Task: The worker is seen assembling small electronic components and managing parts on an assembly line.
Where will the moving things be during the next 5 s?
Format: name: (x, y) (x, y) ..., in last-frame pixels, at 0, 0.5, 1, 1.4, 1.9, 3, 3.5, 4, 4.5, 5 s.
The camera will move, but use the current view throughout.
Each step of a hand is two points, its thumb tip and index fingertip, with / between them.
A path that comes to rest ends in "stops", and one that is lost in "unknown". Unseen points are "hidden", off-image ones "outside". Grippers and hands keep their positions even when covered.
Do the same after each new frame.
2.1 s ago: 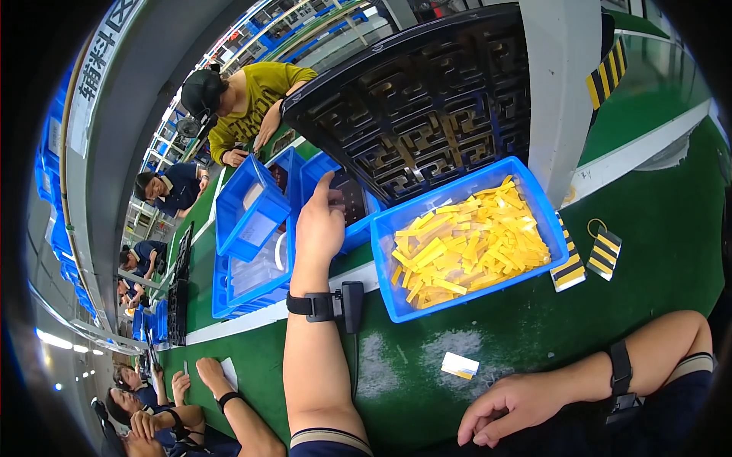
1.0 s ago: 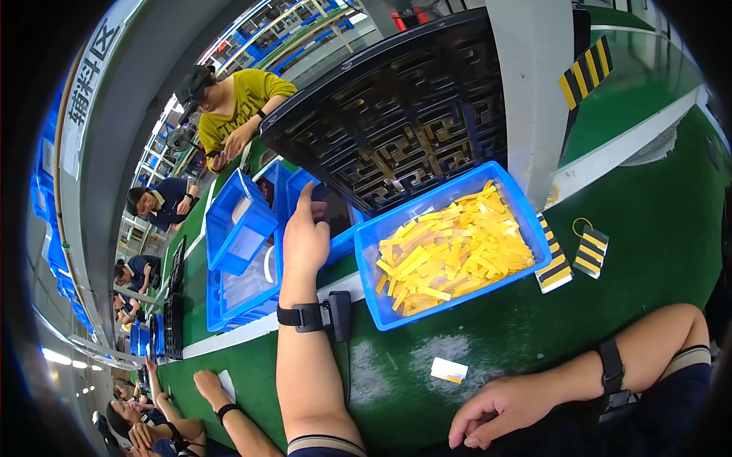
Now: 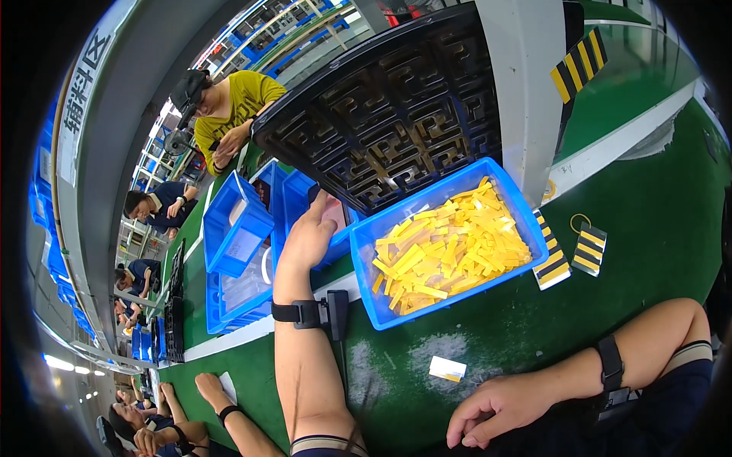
small blue plastic bin holding pale pink pieces: (237, 224) (237, 224) (237, 224) (237, 224) (237, 224) (298, 192) stops
left hand: (330, 225)/(325, 186) (328, 226)/(322, 187) (326, 227)/(319, 187) (327, 229)/(320, 187) (321, 222)/(312, 188) (296, 219)/(292, 202) (304, 235)/(302, 215) (272, 216)/(270, 202) (290, 220)/(284, 211) (319, 238)/(282, 221)

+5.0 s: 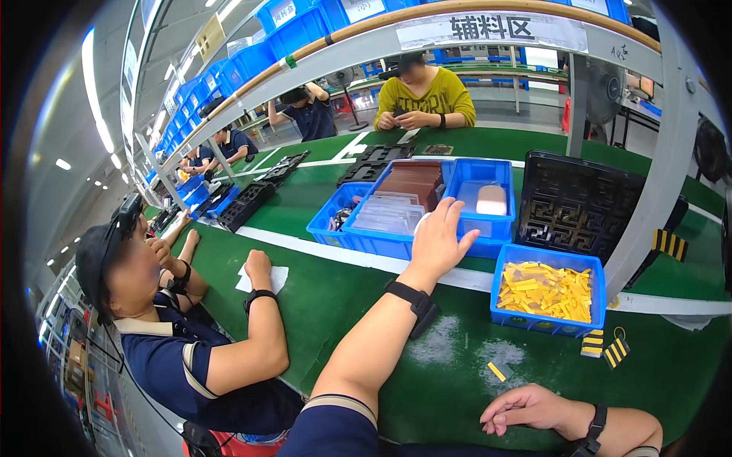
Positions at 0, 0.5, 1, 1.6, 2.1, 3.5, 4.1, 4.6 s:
left hand: (474, 232)/(460, 203) (474, 230)/(462, 204) (467, 229)/(462, 205) (470, 227)/(462, 206) (473, 230)/(462, 199) (467, 259)/(460, 227) stops
right hand: (498, 420)/(482, 420) (500, 422)/(483, 420) (501, 425)/(485, 423) (501, 425)/(487, 424) (506, 419)/(495, 417) (507, 426)/(496, 423) (512, 419)/(503, 419) (518, 414)/(511, 415)

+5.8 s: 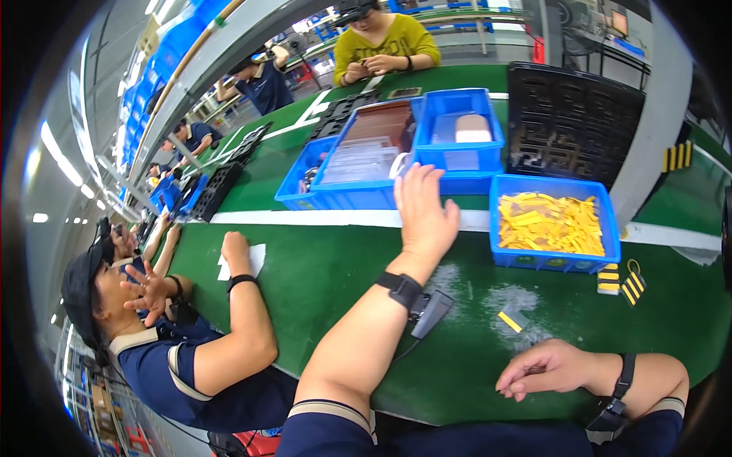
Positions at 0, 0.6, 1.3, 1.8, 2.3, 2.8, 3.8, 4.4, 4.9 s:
left hand: (447, 204)/(440, 173) (431, 198)/(427, 169) (435, 199)/(430, 171) (446, 203)/(441, 175) (269, 230)/(250, 199) (194, 261)/(188, 248) (246, 215)/(232, 198) (203, 207)/(186, 192) (177, 223)/(160, 214)
right hand: (517, 389)/(498, 387) outside unknown

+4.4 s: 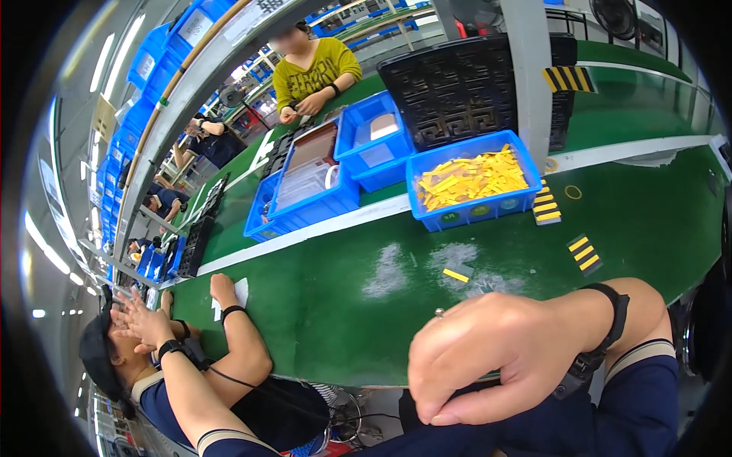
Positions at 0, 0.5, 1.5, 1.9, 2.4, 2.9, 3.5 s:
left hand: (186, 255)/(169, 246) (168, 277)/(152, 272) (188, 297)/(179, 291) (185, 289)/(172, 284) (196, 282)/(179, 271) (191, 290)/(178, 282) (192, 289)/(182, 284)
right hand: (444, 414)/(441, 411) (426, 376)/(423, 374) unknown

